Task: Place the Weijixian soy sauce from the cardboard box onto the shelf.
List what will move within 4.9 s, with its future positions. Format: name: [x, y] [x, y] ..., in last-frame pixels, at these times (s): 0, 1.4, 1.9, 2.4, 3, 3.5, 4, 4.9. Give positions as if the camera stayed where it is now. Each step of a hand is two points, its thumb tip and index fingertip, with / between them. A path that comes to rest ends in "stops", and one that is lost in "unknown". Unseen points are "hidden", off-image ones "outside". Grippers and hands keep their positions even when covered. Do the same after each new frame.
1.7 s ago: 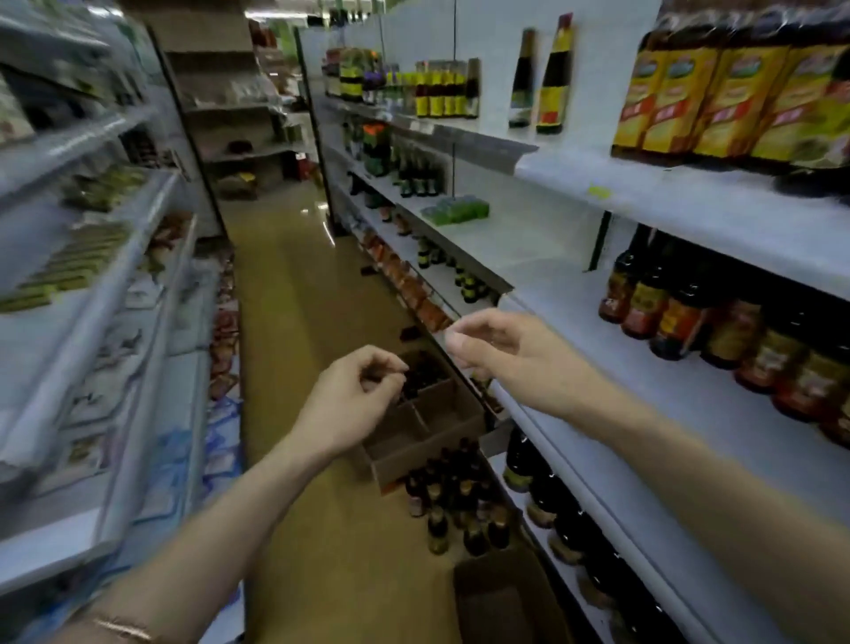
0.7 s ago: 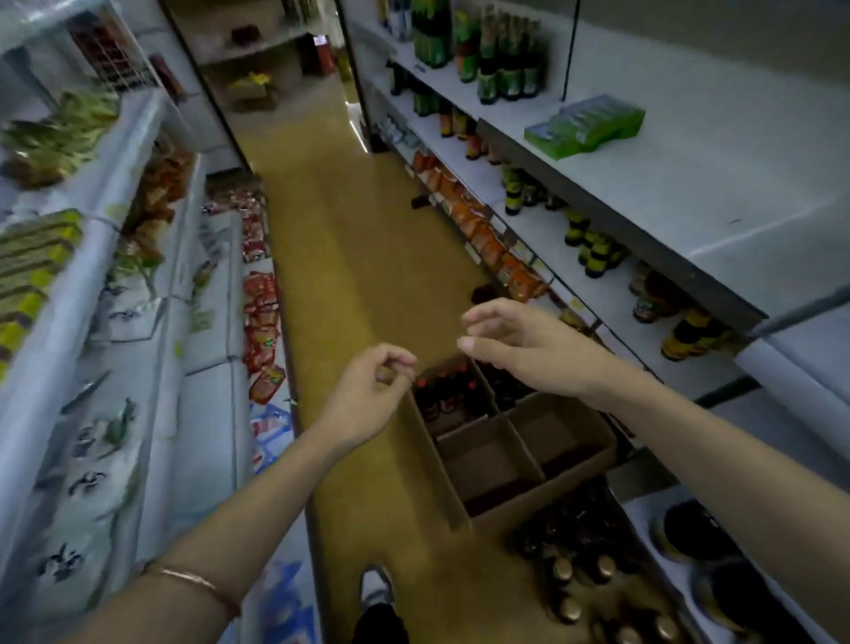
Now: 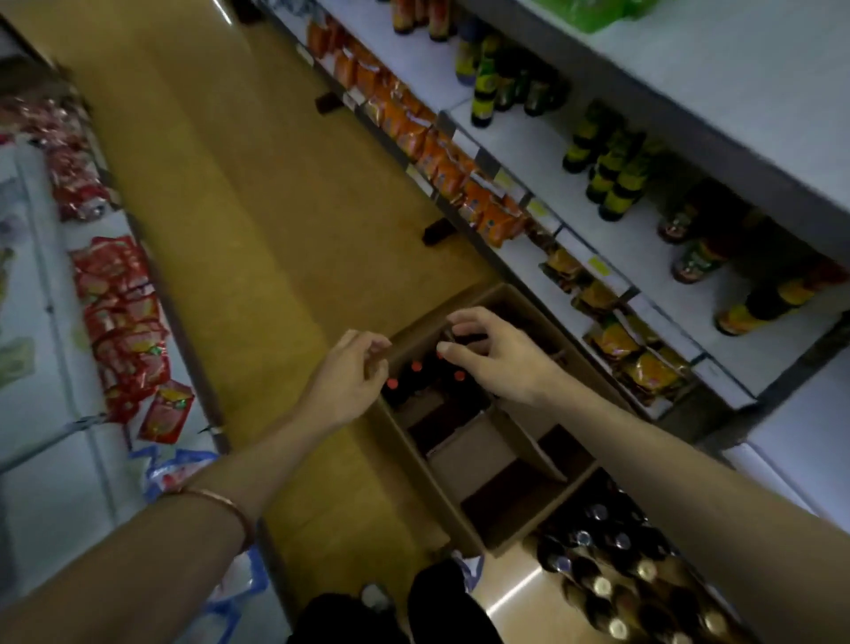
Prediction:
red-capped Weijixian soy sauce bottle: [397, 394] [404, 412] [410, 408] [451, 357] [779, 119] hidden hidden hidden
red-capped Weijixian soy sauce bottle: [418, 378] [418, 377] [441, 379] [515, 326] outside hidden hidden hidden
left hand: [384, 356]/[390, 344] [409, 409]/[420, 398] [421, 412]/[419, 406] [477, 330]/[469, 341] outside unknown
right hand: [435, 337]/[443, 312] [405, 379]/[412, 366] [427, 373]/[431, 370] [502, 306]/[500, 310] outside unknown

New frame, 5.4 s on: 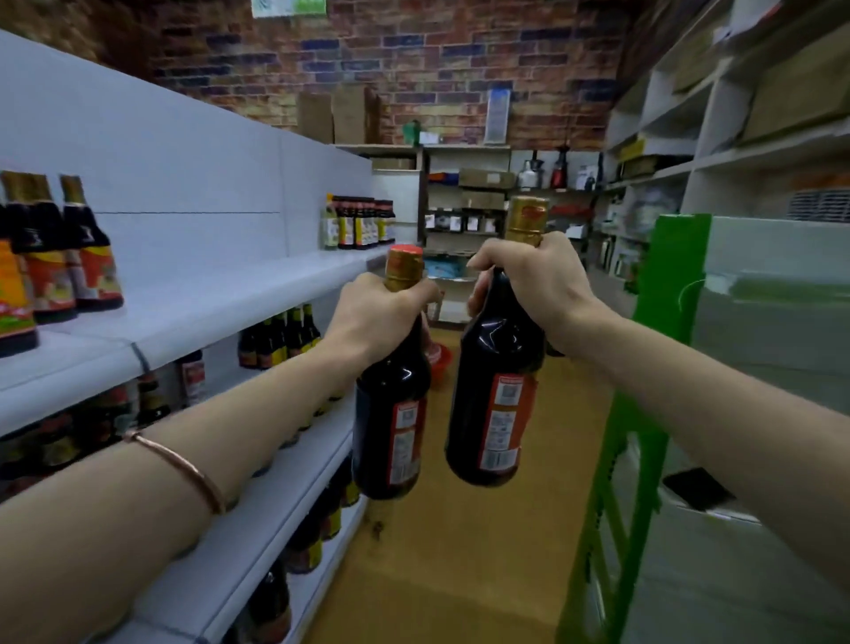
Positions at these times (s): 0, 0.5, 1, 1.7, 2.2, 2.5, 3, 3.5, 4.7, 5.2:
red-capped Weijixian soy sauce bottle: [392, 392] [342, 319] [222, 264] [118, 260] [91, 262] [91, 262] [85, 259] [86, 260] [76, 258] [75, 259]
red-capped Weijixian soy sauce bottle: [498, 361] [405, 291] [275, 244] [165, 251] [130, 257] [130, 258] [129, 257] [128, 259] [110, 259] [109, 259]
left hand: [440, 288]/[425, 322] [352, 259]/[355, 281] [219, 195]/[227, 208] [116, 177]/[121, 205] [85, 213]/[66, 203] [88, 214]/[45, 204] [82, 213]/[74, 216] [105, 239]/[40, 220] [90, 256]/[44, 228] [88, 257]/[42, 227]
right hand: [469, 256]/[472, 293] [380, 235]/[386, 253] [248, 185]/[259, 204] [126, 195]/[131, 212] [88, 202]/[96, 224] [97, 205]/[95, 227] [101, 201]/[102, 217] [106, 221]/[112, 217] [87, 228]/[98, 220] [86, 228]/[92, 216]

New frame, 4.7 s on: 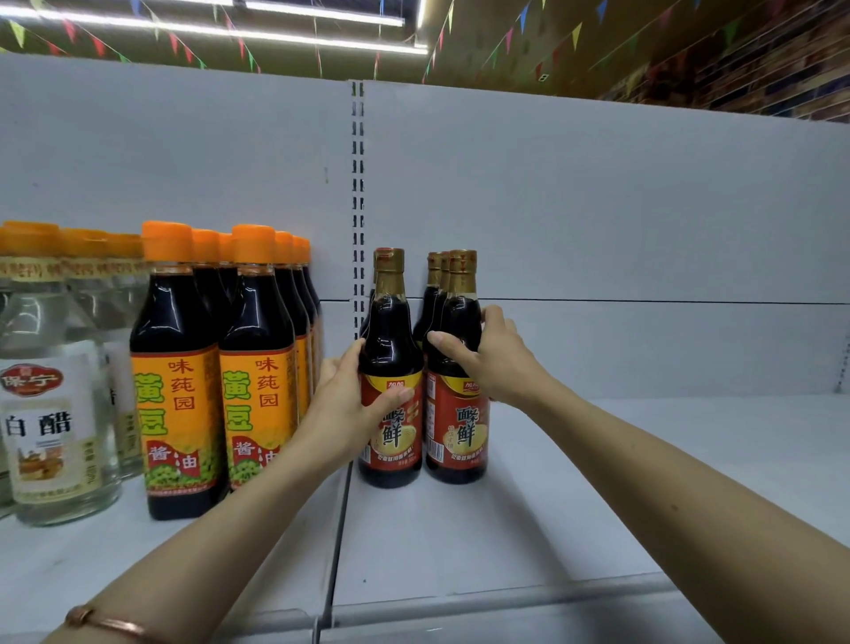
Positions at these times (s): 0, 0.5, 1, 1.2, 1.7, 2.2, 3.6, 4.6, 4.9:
left hand: [406, 380]/[379, 328] [404, 380]/[377, 325] [392, 380]/[352, 357] [404, 434]/[387, 412] outside unknown
right hand: [430, 330]/[469, 316] [431, 330]/[465, 309] [435, 329]/[477, 315] [457, 391]/[473, 356] outside unknown

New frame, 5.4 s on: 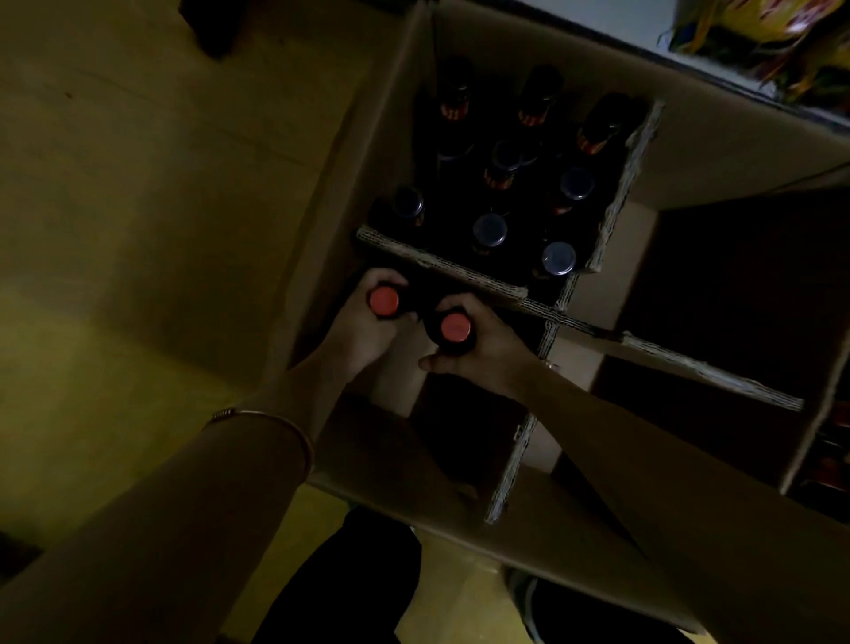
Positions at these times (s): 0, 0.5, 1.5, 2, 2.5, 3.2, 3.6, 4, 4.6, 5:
red-capped Weijixian soy sauce bottle: [453, 329] [473, 335] hidden hidden hidden hidden hidden hidden hidden hidden
left hand: [406, 319]/[402, 287] [418, 324]/[418, 308] unknown
right hand: [427, 367]/[437, 311] [448, 343]/[451, 316] unknown

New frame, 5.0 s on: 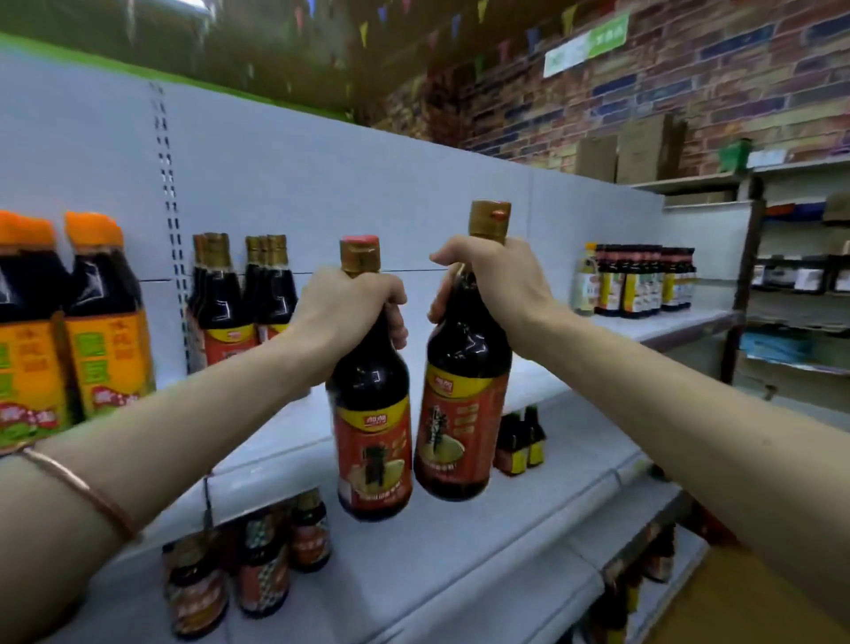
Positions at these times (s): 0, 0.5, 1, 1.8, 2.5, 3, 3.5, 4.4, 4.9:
red-capped Weijixian soy sauce bottle: [369, 396] [261, 337] [219, 355] [233, 350] [231, 355] [239, 351] [240, 348] [239, 347] [233, 339]
red-capped Weijixian soy sauce bottle: [465, 369] [330, 319] [298, 345] [298, 344] [313, 344] [303, 344] [299, 342] [293, 342] [286, 339]
left hand: [400, 296]/[399, 317] [287, 238]/[287, 258] [243, 249]/[240, 275] [279, 383]/[198, 312] [257, 390]/[208, 343] [259, 386]/[214, 349] [258, 381]/[228, 347] [243, 389]/[195, 382] [238, 543]/[246, 530]
right hand: [431, 258]/[433, 302] [304, 233]/[313, 258] [265, 272]/[276, 296] [267, 362]/[310, 303] [308, 373]/[310, 347] [306, 371]/[308, 343] [303, 369]/[301, 344] [302, 368]/[315, 351] [326, 448]/[311, 439]

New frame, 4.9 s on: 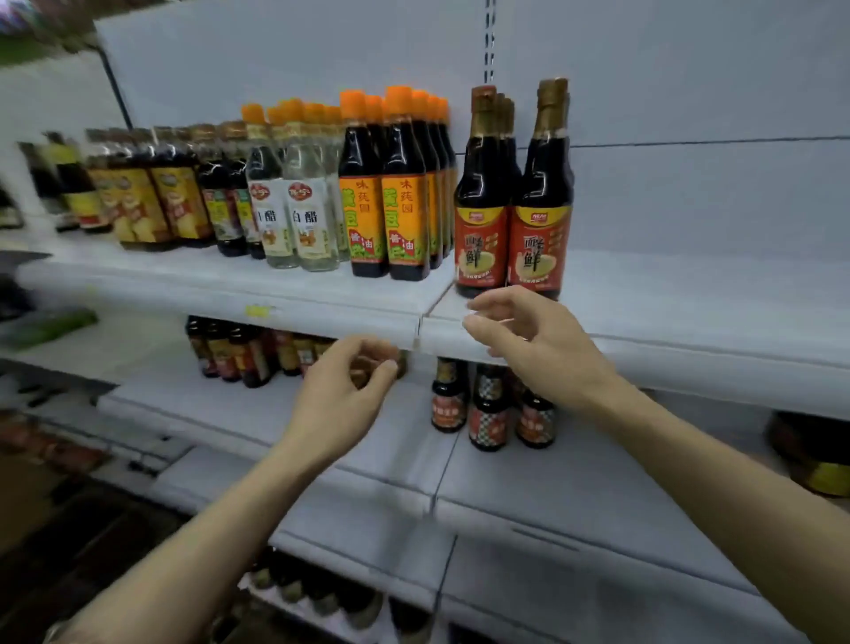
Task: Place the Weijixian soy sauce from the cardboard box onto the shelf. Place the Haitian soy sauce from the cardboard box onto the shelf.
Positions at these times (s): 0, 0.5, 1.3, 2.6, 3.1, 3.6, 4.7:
left hand: [392, 359]/[395, 352] [88, 475]/[101, 461] outside outside outside [29, 520]/[48, 513] [55, 562]/[62, 557]
right hand: [463, 317]/[463, 306] [123, 428]/[143, 404] outside outside outside/[8, 459] [27, 511]/[61, 508] [60, 559]/[81, 553]

